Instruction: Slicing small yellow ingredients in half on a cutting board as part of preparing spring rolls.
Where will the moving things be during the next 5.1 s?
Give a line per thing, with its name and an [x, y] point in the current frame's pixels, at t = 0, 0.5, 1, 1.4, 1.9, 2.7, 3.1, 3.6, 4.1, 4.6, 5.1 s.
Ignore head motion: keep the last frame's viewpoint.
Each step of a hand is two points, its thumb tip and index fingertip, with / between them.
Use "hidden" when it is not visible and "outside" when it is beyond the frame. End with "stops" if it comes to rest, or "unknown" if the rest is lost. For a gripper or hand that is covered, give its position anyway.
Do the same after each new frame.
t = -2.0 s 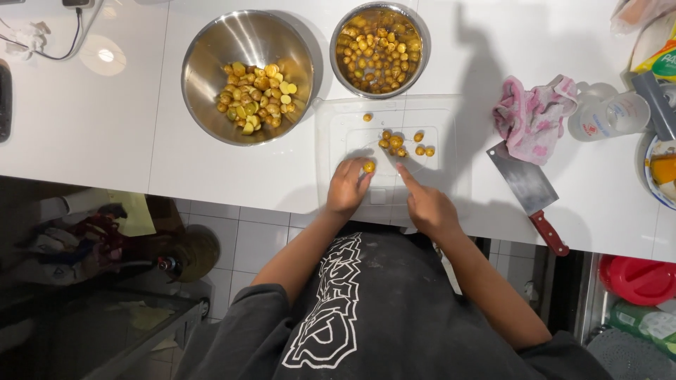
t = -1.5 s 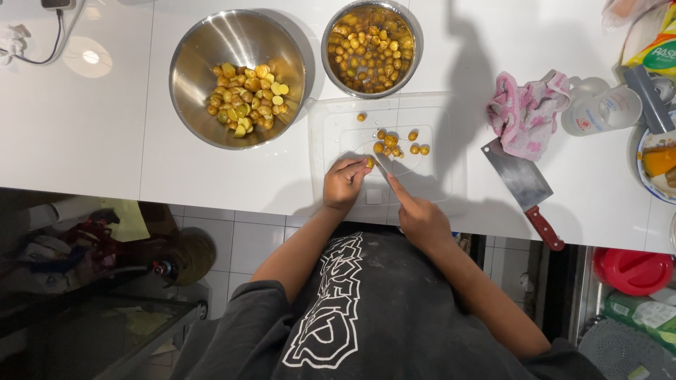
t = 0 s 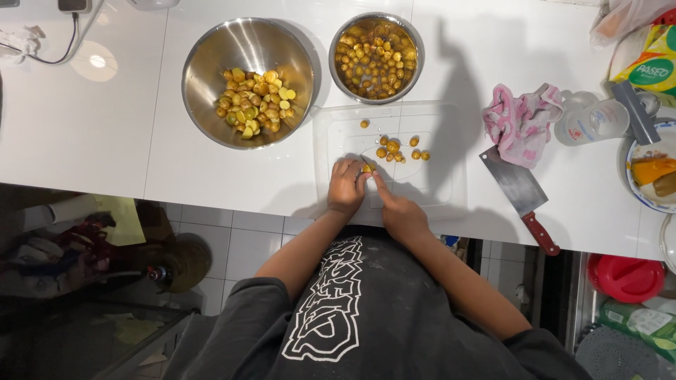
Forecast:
small kitchen knife: [375, 173] [378, 180] [411, 189] [446, 194] [461, 188] [394, 173] [391, 182] [383, 175] [378, 174] [385, 186] [452, 196]
small yellow potato: [393, 147] [393, 147] [393, 147] [393, 147] [393, 147] [368, 165] [374, 168] [371, 166] [371, 165] [374, 162] [373, 153]
left hand: [372, 172]/[364, 165] [369, 171]/[362, 166] [371, 169]/[365, 158] [381, 174]/[377, 157] [369, 136]/[374, 111] [371, 170]/[370, 164] [374, 172]/[372, 166] [369, 170]/[369, 170] [368, 168]/[367, 166] [365, 162]/[364, 152] [376, 161]/[370, 147]
right hand: [394, 206]/[374, 174] [397, 212]/[381, 180] [426, 221]/[415, 185] [451, 220]/[451, 183] [463, 215]/[466, 177] [410, 202]/[394, 171] [406, 212]/[392, 179] [402, 205]/[385, 173] [396, 207]/[381, 173] [404, 217]/[389, 186] [454, 224]/[457, 185]

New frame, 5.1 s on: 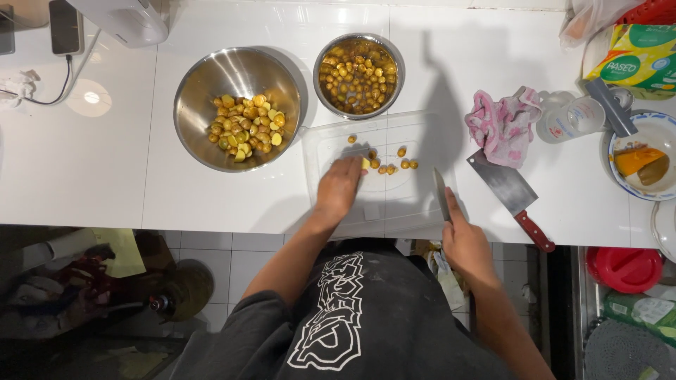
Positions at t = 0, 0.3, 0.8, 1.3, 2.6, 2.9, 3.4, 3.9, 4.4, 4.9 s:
small kitchen knife: [444, 199] [467, 199] [450, 195] [400, 194] [385, 198] [394, 206] [394, 203] [472, 200] [484, 203] [481, 218]
small yellow potato: [375, 163] [375, 163] [377, 164] [375, 184] [372, 181] [374, 181] [377, 184] [335, 153] hidden hidden
left hand: [368, 171]/[361, 159] [246, 130]/[234, 110] [372, 168]/[377, 160] [372, 185]/[373, 179] [371, 184]/[371, 187] [374, 185]/[371, 182] [378, 189]/[380, 185] [338, 156]/[332, 150] [410, 169]/[412, 138] [402, 161]/[405, 153]
right hand: [448, 226]/[448, 188] [471, 225]/[474, 188] [457, 223]/[457, 187] [420, 222]/[405, 189] [406, 226]/[389, 195] [410, 218]/[392, 192] [417, 230]/[400, 201] [480, 230]/[475, 192] [491, 233]/[489, 194] [488, 253]/[486, 214]

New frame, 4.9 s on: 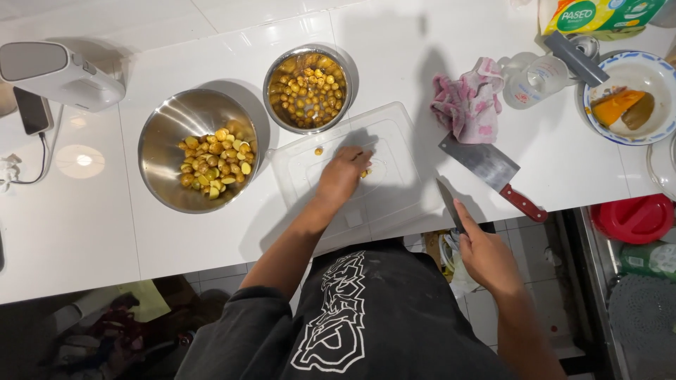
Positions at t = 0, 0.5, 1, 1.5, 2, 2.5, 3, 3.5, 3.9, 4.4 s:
small kitchen knife: [452, 208] [414, 194] [434, 204] [441, 210] [433, 202] [424, 199] [445, 210] [439, 201] stops
left hand: [369, 164]/[371, 155] [229, 167]/[204, 144] [365, 181]/[367, 172] [323, 154]/[323, 150] [262, 158]/[262, 145] [322, 112]/[309, 72] [325, 101]/[316, 78] [312, 80]/[308, 74] [298, 75]/[311, 71] [290, 65]/[309, 72]
right hand: [465, 242]/[456, 203] [432, 221]/[416, 184] [447, 237]/[438, 197] [453, 242]/[445, 201] [450, 237]/[443, 198] [439, 230]/[431, 189] [455, 241]/[454, 201] [451, 231]/[449, 188] [450, 233]/[446, 192] [451, 237]/[449, 194]

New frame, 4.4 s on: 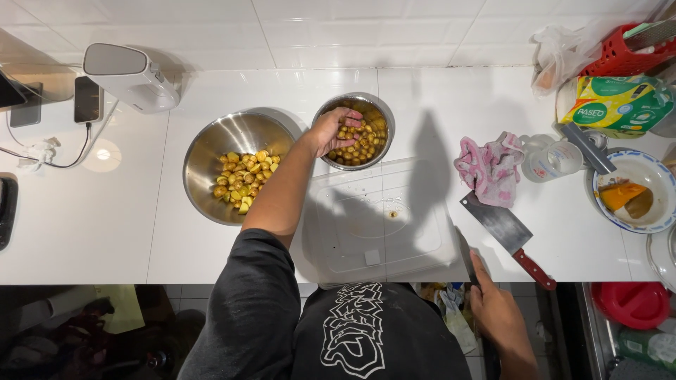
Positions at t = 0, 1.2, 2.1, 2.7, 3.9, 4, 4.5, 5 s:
small kitchen knife: [466, 256] [417, 245] [409, 237] [417, 238] [374, 234] [380, 233] [378, 240] [373, 236]
handful of baby potatoes: [348, 132] [350, 206] [343, 190] [255, 188] hidden hidden hidden hidden
small yellow potato: hidden [374, 224] [374, 224] [374, 224] [352, 224] [354, 222] [361, 225] [364, 225]
left hand: [348, 109]/[362, 118] [375, 242]/[358, 204] [347, 192]/[347, 186] [269, 188]/[263, 170] [355, 231]/[350, 221] [356, 228]/[354, 221] [363, 229]/[364, 232] [363, 231]/[362, 230]
right hand: [475, 289]/[476, 249] [432, 269]/[420, 237] [428, 264]/[412, 234] [436, 268]/[422, 239] [393, 260]/[374, 232] [398, 260]/[380, 232] [400, 267]/[380, 239] [396, 262]/[375, 236]

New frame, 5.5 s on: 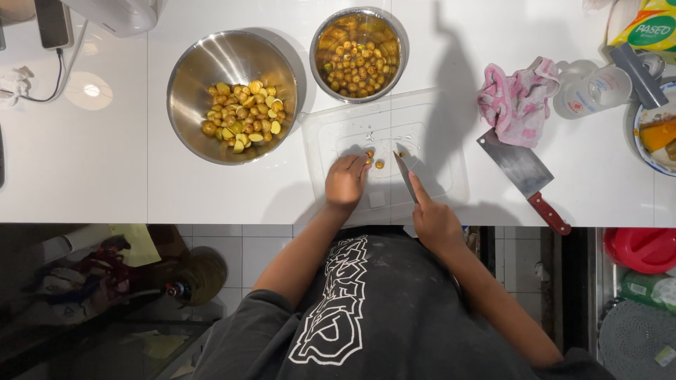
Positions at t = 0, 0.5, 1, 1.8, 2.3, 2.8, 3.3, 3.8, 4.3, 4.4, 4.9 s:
small kitchen knife: [408, 182] [412, 181] [398, 174] [385, 165] [381, 161] [388, 162] [418, 168] [440, 173] [452, 173] [459, 175] [470, 193]
left hand: [370, 164]/[368, 156] [345, 147]/[342, 136] [385, 171]/[375, 150] [380, 165]/[374, 158] [379, 164]/[375, 158] [380, 164]/[372, 154] [384, 159]/[381, 153] [275, 116]/[270, 113] [352, 82]/[356, 60] [347, 75]/[368, 59] [357, 79]/[352, 80]
right hand: [421, 207]/[411, 174] [424, 211]/[414, 177] [414, 200]/[400, 169] [409, 196]/[390, 166] [405, 190]/[385, 161] [410, 187]/[391, 159] [434, 197]/[425, 165] [448, 197]/[445, 161] [455, 204]/[458, 166] [461, 209]/[468, 171] [470, 224]/[481, 186]

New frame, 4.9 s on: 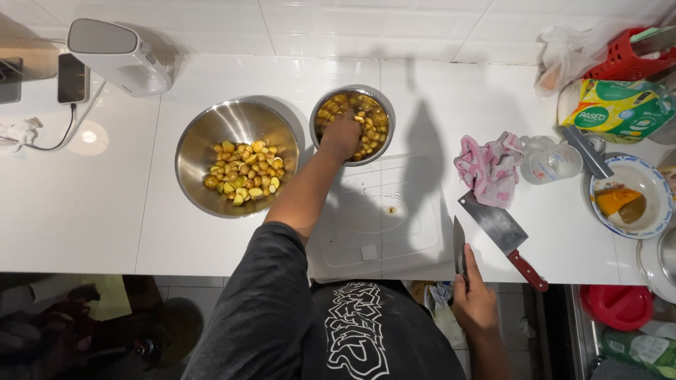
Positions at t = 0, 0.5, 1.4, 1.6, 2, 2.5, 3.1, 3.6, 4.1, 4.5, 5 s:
small kitchen knife: [459, 249] [444, 248] [380, 232] [378, 228] [373, 224] [405, 227] [437, 229] [447, 231] [447, 233] [424, 231] [387, 231]
small yellow potato: hidden hidden [368, 219] [368, 219] [366, 220] [375, 222] [254, 166] hidden hidden hidden hidden
small yellow potato: hidden hidden hidden hidden hidden hidden hidden hidden [366, 124] [375, 186] [373, 215]
left hand: [355, 142]/[350, 143] [347, 136]/[356, 135] [372, 221]/[371, 222] [371, 220]/[369, 225] [367, 219]/[364, 219] [376, 226]/[376, 216] [255, 172]/[249, 157] [356, 136]/[369, 131] [368, 128]/[367, 123] [372, 186]/[373, 178] [372, 216]/[371, 220]
right hand: [462, 279]/[469, 243] [448, 276]/[454, 240] [398, 256]/[383, 227] [397, 259]/[380, 227] [389, 254]/[373, 224] [413, 255]/[409, 222] [442, 258]/[444, 224] [449, 259]/[457, 223] [450, 262]/[457, 227] [429, 256]/[430, 222] [405, 257]/[390, 226]

